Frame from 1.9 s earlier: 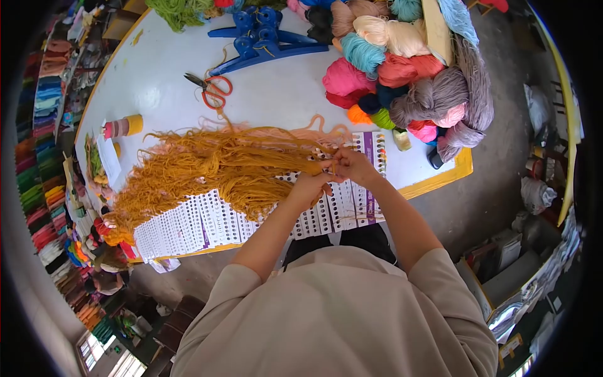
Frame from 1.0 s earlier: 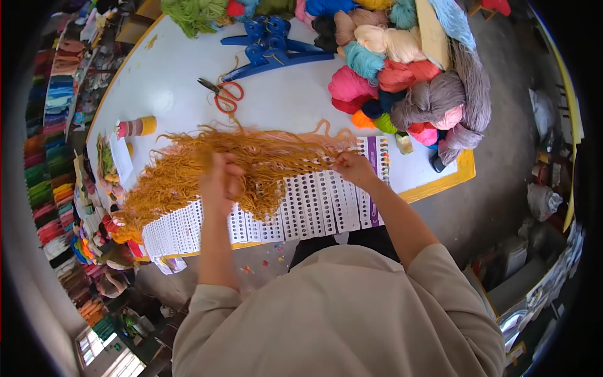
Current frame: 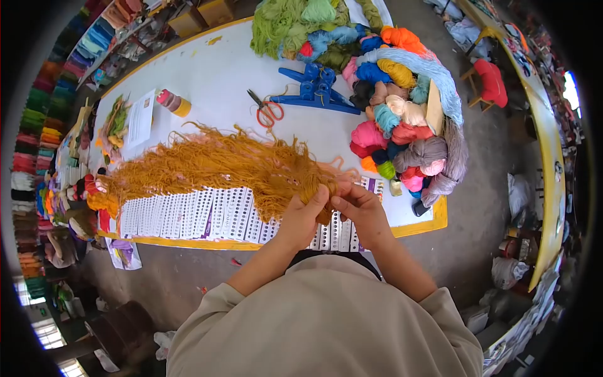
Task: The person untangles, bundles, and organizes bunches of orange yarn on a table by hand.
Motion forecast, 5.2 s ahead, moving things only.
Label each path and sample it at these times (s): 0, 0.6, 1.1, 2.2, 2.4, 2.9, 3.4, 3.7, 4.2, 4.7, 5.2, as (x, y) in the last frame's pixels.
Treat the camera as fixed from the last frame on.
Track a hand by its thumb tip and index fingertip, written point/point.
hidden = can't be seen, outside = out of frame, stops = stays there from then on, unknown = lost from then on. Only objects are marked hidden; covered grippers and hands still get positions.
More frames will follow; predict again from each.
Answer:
orange yarn bundle: (303, 183) (292, 205) (313, 201) (328, 197) (316, 196) (296, 182) (221, 183) (276, 181) (300, 186) (302, 181) (304, 181)
left hand: (327, 187)/(345, 187) (312, 205)/(327, 204) (342, 206)/(350, 201) (363, 196)/(370, 195) (352, 193)/(358, 193) (322, 179)/(329, 182) (178, 166)/(182, 166) (285, 170)/(286, 173) (347, 199)/(347, 201) (341, 193)/(338, 197) (344, 191)/(343, 196)
right hand: (337, 197)/(334, 191) (337, 214)/(334, 213) (347, 213)/(345, 210) (371, 204)/(368, 202) (361, 202)/(359, 199) (347, 200)/(346, 202) (476, 241)/(475, 244) (427, 219)/(424, 217) (356, 195)/(356, 193) stops

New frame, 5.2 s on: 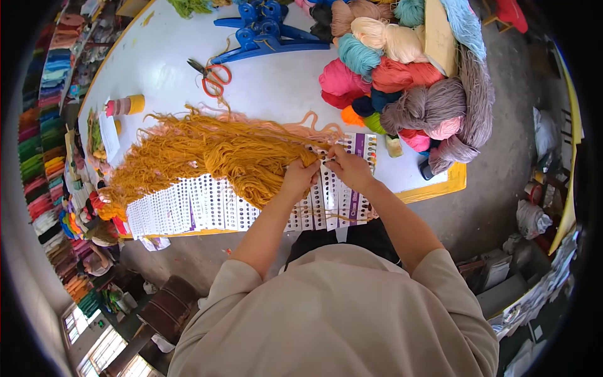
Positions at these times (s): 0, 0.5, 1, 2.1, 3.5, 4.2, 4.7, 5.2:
orange yarn bundle: (264, 160) (263, 157) (261, 157) (261, 162) (266, 164) (227, 187) (227, 188) (241, 202)
left hand: (319, 161)/(318, 168) (318, 164)/(318, 167) (311, 162)/(310, 165) (320, 166)/(319, 171) (329, 167)/(331, 169) (190, 166)/(193, 173) (233, 184)/(249, 186) (257, 213)/(271, 213)

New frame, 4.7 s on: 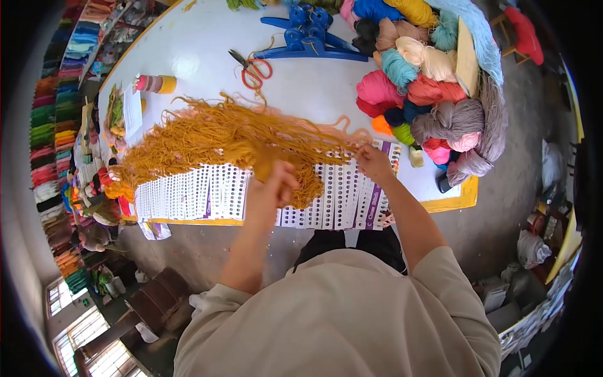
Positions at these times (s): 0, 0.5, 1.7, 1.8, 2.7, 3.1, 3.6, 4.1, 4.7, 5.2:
orange yarn bundle: (269, 168) (281, 183) (262, 213) (260, 216) (266, 236) (267, 236) (256, 230) (267, 227) (266, 216) (210, 186)
left hand: (277, 164)/(289, 170) (297, 195)/(308, 198) (288, 219)/(299, 212) (288, 224)/(298, 215) (283, 247)/(313, 233) (291, 246)/(310, 236) (274, 236)/(298, 231) (280, 236)/(309, 228) (284, 214)/(300, 209) (164, 169)/(163, 175)
right hand: (356, 156)/(359, 159) (354, 163)/(358, 160) (308, 229)/(305, 224) (305, 232)/(302, 229) (305, 251)/(304, 240) (312, 253)/(312, 246) (315, 243)/(312, 240) (305, 242)/(304, 231) (355, 240)/(348, 238) (504, 259)/(501, 261)

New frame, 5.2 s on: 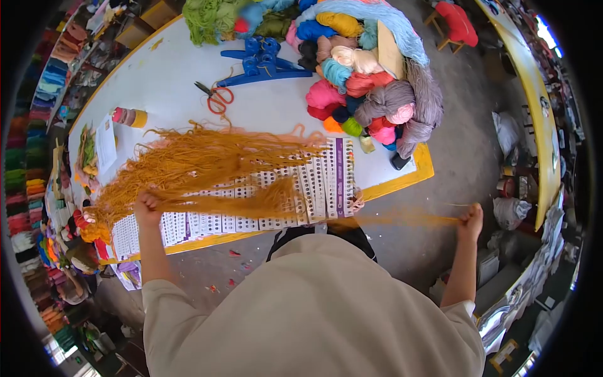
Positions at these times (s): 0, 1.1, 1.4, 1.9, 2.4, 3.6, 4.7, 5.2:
orange yarn bundle: (188, 202) (278, 172) (279, 170) (281, 167) (275, 168) (260, 172) (93, 247) (159, 242)
left hand: (146, 188)/(144, 194) (315, 163)/(314, 168) (318, 159)/(317, 164) (299, 158)/(299, 160) (298, 157)/(298, 157) (303, 151)/(304, 156) (41, 265)/(39, 253) (175, 230)/(186, 225)
right hand: (475, 202)/(473, 205) (324, 158)/(325, 158) (323, 158)/(325, 156) (323, 160)/(325, 158) (322, 166)/(324, 161) (323, 155)/(323, 158) (323, 159)/(324, 158) (323, 174)/(323, 167)

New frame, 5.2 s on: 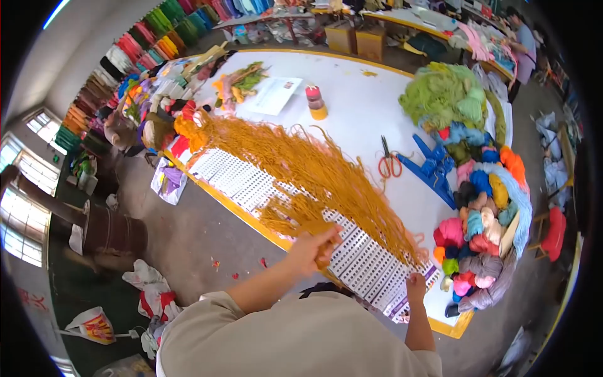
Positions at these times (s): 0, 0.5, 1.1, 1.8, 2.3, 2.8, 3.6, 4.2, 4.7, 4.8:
orange yarn bundle: (303, 221) (276, 203) (263, 173) (262, 170) (261, 168) (277, 173) (316, 245) (348, 211) (357, 242) (359, 243)
left hand: (331, 229)/(338, 233) (307, 221)/(310, 231) (269, 172)/(273, 178) (264, 165)/(261, 174) (267, 163)/(265, 178) (284, 162)/(301, 177) (334, 252)/(340, 266) (361, 203)/(373, 204) (400, 262)/(399, 266) (402, 264)/(399, 268)
right hand: (408, 280)/(413, 276) (347, 259)/(347, 256) (271, 191)/(273, 188) (266, 191)/(275, 179) (264, 190)/(271, 183) (284, 199)/(281, 204) (367, 298)/(363, 296) (385, 289)/(389, 286) (402, 275)/(406, 268) (401, 275)/(405, 267)

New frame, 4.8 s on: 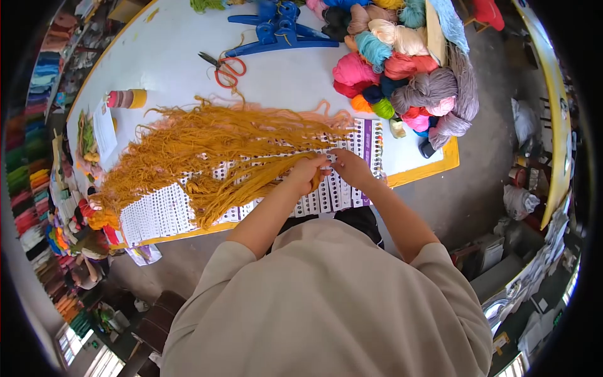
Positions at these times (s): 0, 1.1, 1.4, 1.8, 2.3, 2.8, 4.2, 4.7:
orange yarn bundle: (262, 177) (262, 168) (240, 167) (133, 183) (275, 150) (281, 146) (278, 140) (141, 180)
left hand: (324, 155)/(327, 158) (310, 151)/(310, 161) (253, 147)/(256, 149) (89, 195)/(89, 179) (331, 146)/(330, 149) (334, 146)/(329, 151) (322, 145)/(320, 148) (65, 209)/(68, 219)

